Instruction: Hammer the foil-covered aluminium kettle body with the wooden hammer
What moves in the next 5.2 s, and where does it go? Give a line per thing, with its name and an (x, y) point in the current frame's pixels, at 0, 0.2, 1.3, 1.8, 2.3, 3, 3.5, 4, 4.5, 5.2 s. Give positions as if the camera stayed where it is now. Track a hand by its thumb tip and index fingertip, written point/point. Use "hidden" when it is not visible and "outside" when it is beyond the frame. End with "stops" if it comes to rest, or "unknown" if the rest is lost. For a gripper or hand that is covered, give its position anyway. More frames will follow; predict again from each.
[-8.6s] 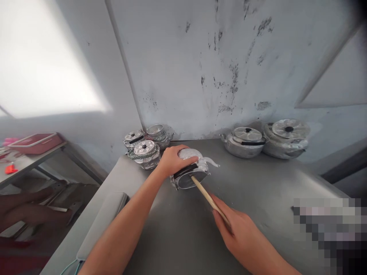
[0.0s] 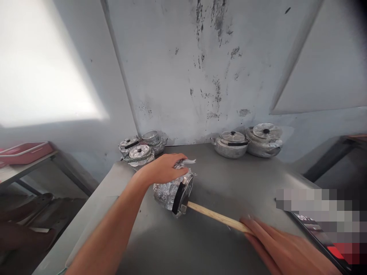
foil-covered lidless aluminium kettle: (174, 189) (173, 190) (180, 187) (184, 186) (191, 186) (189, 175) (190, 176) (188, 180) (189, 179) (197, 181)
wooden-handled hammer: (229, 222) (225, 218) (219, 208) (221, 206) (223, 213) hidden hidden (208, 220) (205, 215) (214, 214)
left hand: (189, 168)/(189, 160) (186, 169)/(189, 165) (200, 164)/(191, 163) (204, 190)/(193, 158) (213, 198)/(206, 168) (203, 170)/(197, 157) (200, 169)/(199, 159) (198, 170)/(198, 160) (198, 171)/(199, 160) (214, 189)/(205, 163)
right hand: (249, 236)/(240, 228) (243, 228)/(239, 227) (233, 213)/(230, 223) (232, 213)/(231, 220) (229, 216)/(227, 221) unknown

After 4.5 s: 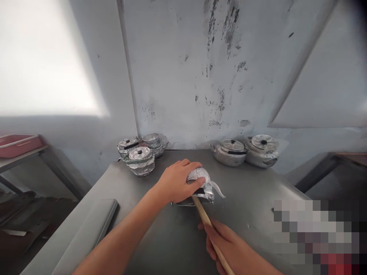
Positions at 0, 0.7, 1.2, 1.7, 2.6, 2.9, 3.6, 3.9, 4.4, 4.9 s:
foil-covered lidless aluminium kettle: (193, 186) (201, 189) (196, 187) (195, 186) stops
left hand: (203, 179)/(203, 168) (219, 198)/(209, 170) (215, 193)/(205, 169) stops
right hand: (205, 220)/(200, 235) (218, 230)/(207, 231) (216, 229)/(202, 206) (215, 227)/(204, 206) (213, 227)/(204, 205) (213, 227)/(205, 204) (212, 226)/(203, 204) (211, 227)/(201, 209) (213, 226)/(203, 204) (210, 229)/(201, 207)

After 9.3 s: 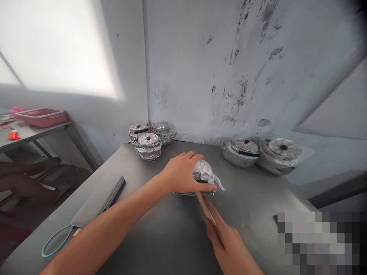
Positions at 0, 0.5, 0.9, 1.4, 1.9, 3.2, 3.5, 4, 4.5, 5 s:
foil-covered lidless aluminium kettle: (195, 177) (195, 178) (195, 178) (195, 177) (196, 178) (196, 182) (196, 183) (196, 182) (195, 183) (193, 190)
wooden-handled hammer: (208, 215) (212, 214) (212, 214) (209, 216) (213, 216) (216, 223) (217, 221) (215, 221) (226, 229) (226, 245)
left hand: (218, 191)/(205, 160) (218, 191)/(205, 160) (217, 191)/(205, 160) (218, 192)/(206, 161) (219, 193)/(206, 161) (220, 194)/(208, 163) (220, 194)/(208, 164) (220, 193)/(208, 163) (220, 197)/(209, 165) (221, 208)/(211, 170)
right hand: (208, 219)/(202, 198) (211, 219)/(207, 196) (207, 223)/(202, 201) (207, 222)/(202, 201) (209, 224)/(205, 204) (210, 211)/(209, 229) (210, 210)/(211, 231) (209, 213)/(209, 230) (216, 223)/(209, 211) (215, 234)/(207, 232)

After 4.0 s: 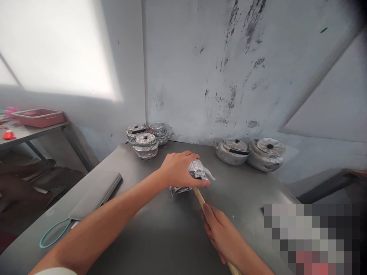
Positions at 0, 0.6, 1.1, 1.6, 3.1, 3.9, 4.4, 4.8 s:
foil-covered lidless aluminium kettle: (189, 176) (189, 177) (187, 183) (187, 180) stops
wooden-handled hammer: (207, 212) (216, 218) (216, 232) hidden (207, 222) (208, 223) (205, 223) (204, 223)
left hand: (210, 184)/(201, 159) (211, 187)/(201, 160) (211, 197)/(204, 164) (208, 195)/(204, 164) (211, 190)/(203, 162) stops
right hand: (202, 205)/(202, 220) (207, 212)/(202, 203) (207, 222)/(199, 222) unknown

